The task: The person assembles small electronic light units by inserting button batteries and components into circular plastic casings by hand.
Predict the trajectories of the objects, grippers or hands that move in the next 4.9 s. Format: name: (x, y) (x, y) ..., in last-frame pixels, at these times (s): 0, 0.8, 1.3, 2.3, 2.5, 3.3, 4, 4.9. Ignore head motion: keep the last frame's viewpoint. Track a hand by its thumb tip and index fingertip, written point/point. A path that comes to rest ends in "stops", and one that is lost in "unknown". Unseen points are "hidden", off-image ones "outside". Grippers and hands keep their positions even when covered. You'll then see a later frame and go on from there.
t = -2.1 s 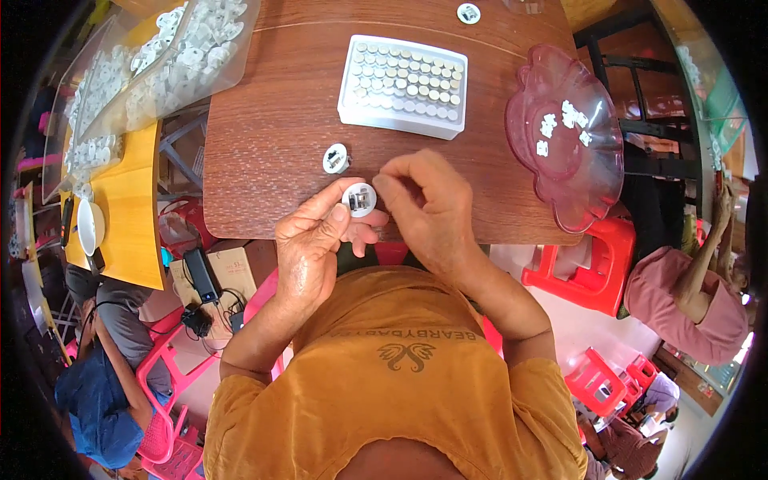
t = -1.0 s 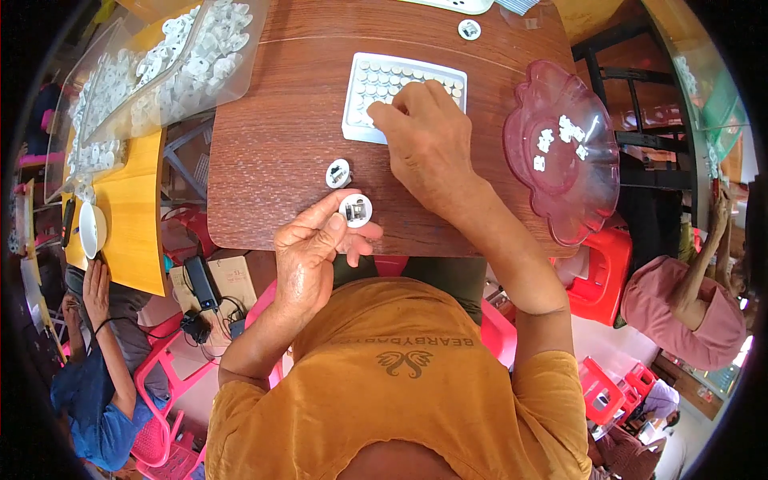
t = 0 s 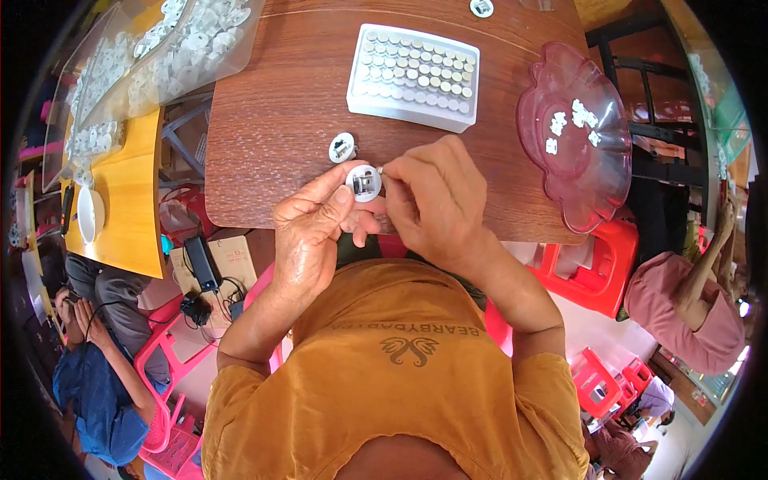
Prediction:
round white plastic light casing: (364, 182) (376, 193) (378, 197) (379, 205) (377, 203) (370, 198) (348, 211) (390, 211)
silver button battery: (380, 170) (382, 192) (382, 198) (384, 204) (380, 203) hidden hidden hidden
left hand: (344, 186)/(362, 167) (362, 199)/(373, 175) (365, 204)/(376, 177) (368, 213)/(374, 184) (367, 210)/(378, 183) (360, 201)/(372, 179) (338, 206)/(351, 194) (389, 217)/(392, 193)
right hand: (394, 178)/(399, 173) (388, 218)/(399, 189) (394, 202)/(400, 196) (390, 207)/(395, 201) (389, 199)/(395, 195) (383, 194)/(388, 188) (399, 197)/(398, 190) (552, 149)/(549, 133)

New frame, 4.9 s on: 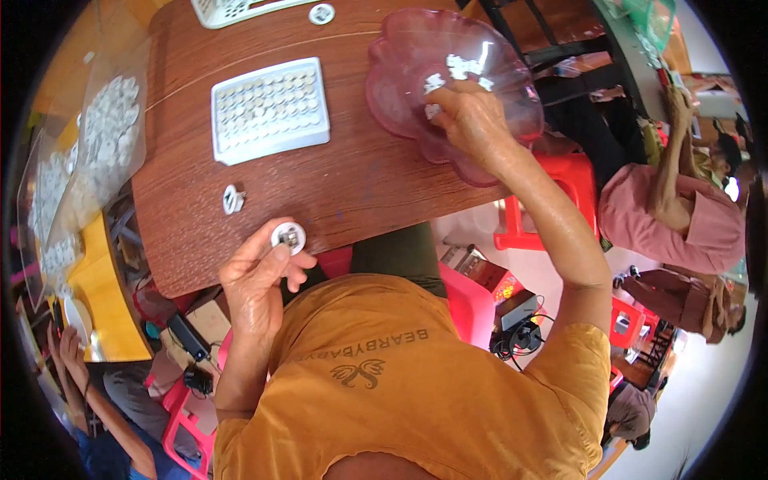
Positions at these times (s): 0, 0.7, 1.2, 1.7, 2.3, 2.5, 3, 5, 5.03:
small white plastic battery cover: (432, 110) (424, 130) (290, 245) (292, 260) (292, 248) (291, 247) (290, 249) (293, 252) (297, 248)
left hand: (285, 244)/(287, 221) (298, 253)/(293, 218) (298, 257)/(287, 221) (285, 259)/(282, 228) (300, 263)/(285, 223) (301, 262)/(288, 226) (301, 263)/(291, 228) (295, 268)/(272, 224) (296, 270)/(273, 227)
right hand: (443, 114)/(434, 100) (428, 136)/(432, 115) (304, 245)/(297, 234) (316, 255)/(300, 246) (309, 245)/(309, 238) (308, 240)/(304, 233) (305, 240)/(303, 235) (305, 246)/(303, 231) (310, 241)/(309, 226)

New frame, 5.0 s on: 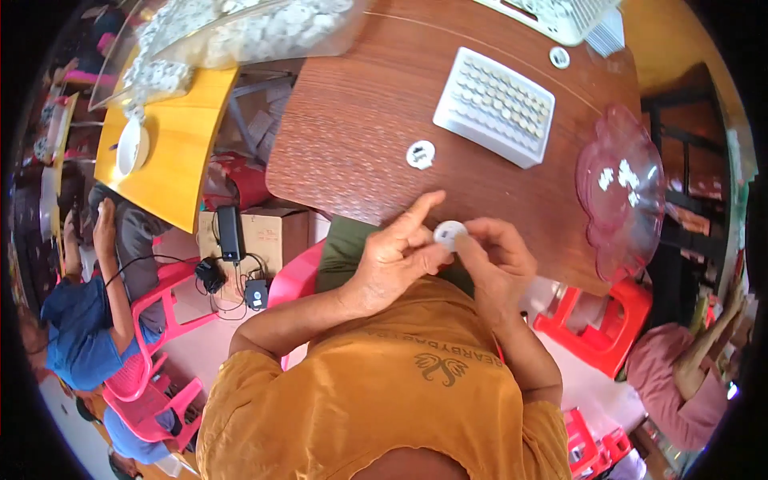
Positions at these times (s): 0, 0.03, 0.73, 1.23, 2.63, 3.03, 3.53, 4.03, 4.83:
round white plastic light casing: (450, 235) (456, 234) (603, 138) (559, 95) hidden hidden hidden hidden hidden
round white plastic light casing: (420, 154) (420, 154) (420, 154) (420, 154) (424, 158) (440, 194) (438, 216) (438, 221) (441, 225)
small white plastic battery cover: (452, 238) (458, 236) (606, 140) (564, 97) hidden hidden hidden hidden hidden
left hand: (443, 252)/(443, 199) (441, 254)/(440, 203) (321, 322)/(329, 314) (394, 255)/(413, 239) (420, 175)/(422, 143) (428, 209)/(439, 173) (431, 219)/(440, 195) (434, 221)/(444, 202) (438, 231)/(442, 201)
right hand: (462, 239)/(468, 225) (471, 238)/(477, 224) (617, 139)/(619, 134) (570, 86)/(572, 81) (481, 199)/(481, 187) (453, 203)/(454, 195) (457, 216)/(455, 209) (458, 219)/(456, 211) (458, 232)/(463, 223)

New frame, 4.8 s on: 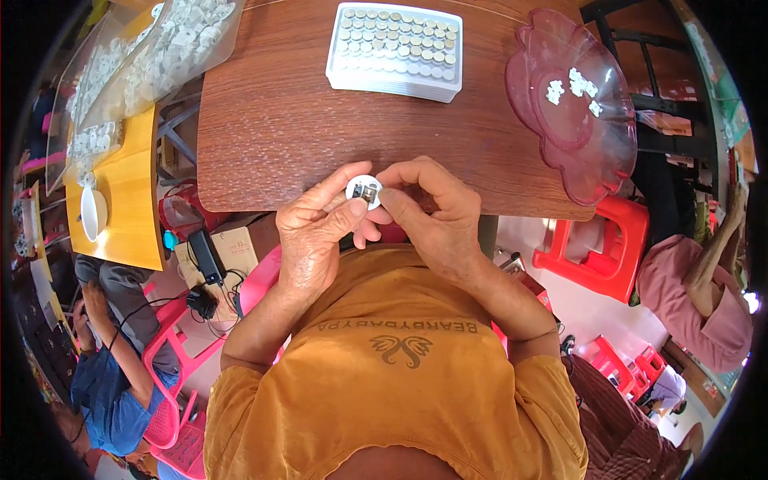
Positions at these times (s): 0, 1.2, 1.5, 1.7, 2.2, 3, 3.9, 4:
round white plastic light casing: (364, 192) (365, 200) (365, 202) (345, 207) (364, 197) (398, 165) (352, 178) (352, 181)
small white plastic battery cover: hidden hidden hidden hidden hidden (487, 171) (376, 195) (377, 190)
left hand: (361, 200)/(362, 167) (360, 200)/(366, 178) (355, 196)/(364, 179) (346, 199)/(352, 183) (364, 190)/(371, 173) (395, 192)/(392, 151) (364, 210)/(343, 158) (361, 213)/(342, 161)
right hand: (384, 195)/(386, 183) (385, 205)/(386, 192) (382, 204)/(384, 196) (374, 209)/(378, 197) (587, 111)/(583, 101) (503, 167)/(501, 159) (394, 193)/(391, 180) (394, 189)/(392, 177)

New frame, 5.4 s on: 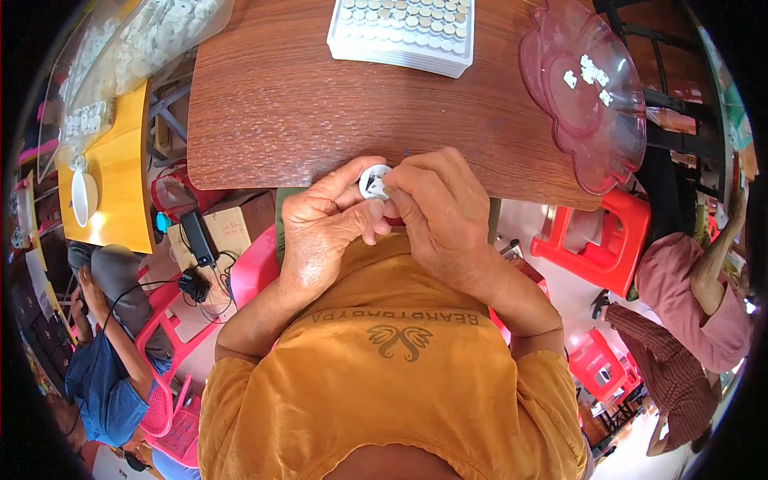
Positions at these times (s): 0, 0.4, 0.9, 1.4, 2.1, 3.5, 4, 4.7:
round white plastic light casing: outside outside outside outside outside outside outside (317, 141)
left hand: (379, 200)/(378, 161) (381, 201)/(380, 162) (384, 204)/(386, 168) (371, 190)/(383, 179) (373, 186)/(382, 174) (275, 47)/(279, 9) (306, 80)/(307, 49) (299, 139)/(313, 115)
right hand: (397, 190)/(397, 178) (399, 188)/(398, 176) (393, 206)/(395, 183) (392, 196)/(401, 184) (388, 189)/(395, 184) outside outside (337, 135)/(338, 135)

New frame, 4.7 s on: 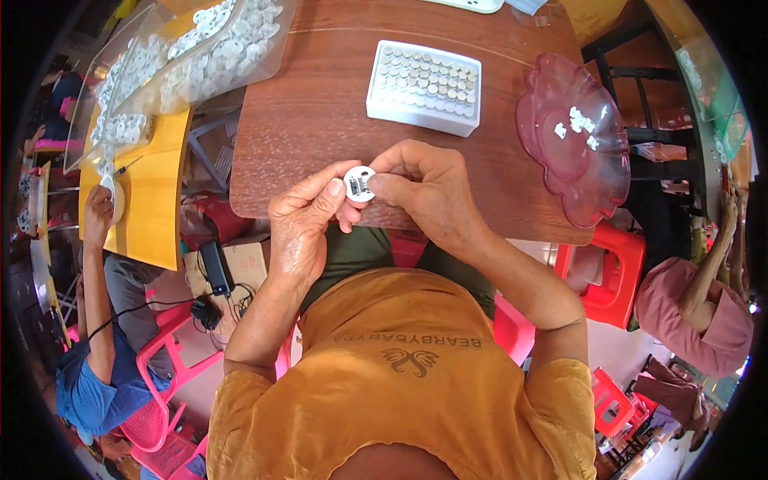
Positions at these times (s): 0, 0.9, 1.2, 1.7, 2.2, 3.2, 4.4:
round white plastic light casing: (360, 184) (384, 200) (389, 199) (402, 190) (403, 181) (408, 181) (409, 193)
silver button battery: hidden hidden hidden hidden hidden (423, 180) (406, 201)
left hand: (340, 182)/(350, 164) (360, 198)/(378, 182) (360, 195)/(384, 182) (371, 190)/(392, 182) (372, 182)/(391, 176) (382, 184)/(400, 175) (395, 203)/(403, 188)
right hand: (372, 181)/(372, 182) (393, 200)/(394, 200) (395, 201)/(400, 200) (448, 166)/(453, 162) (476, 113)/(475, 109) (436, 184)/(443, 183) (411, 203)/(420, 204)

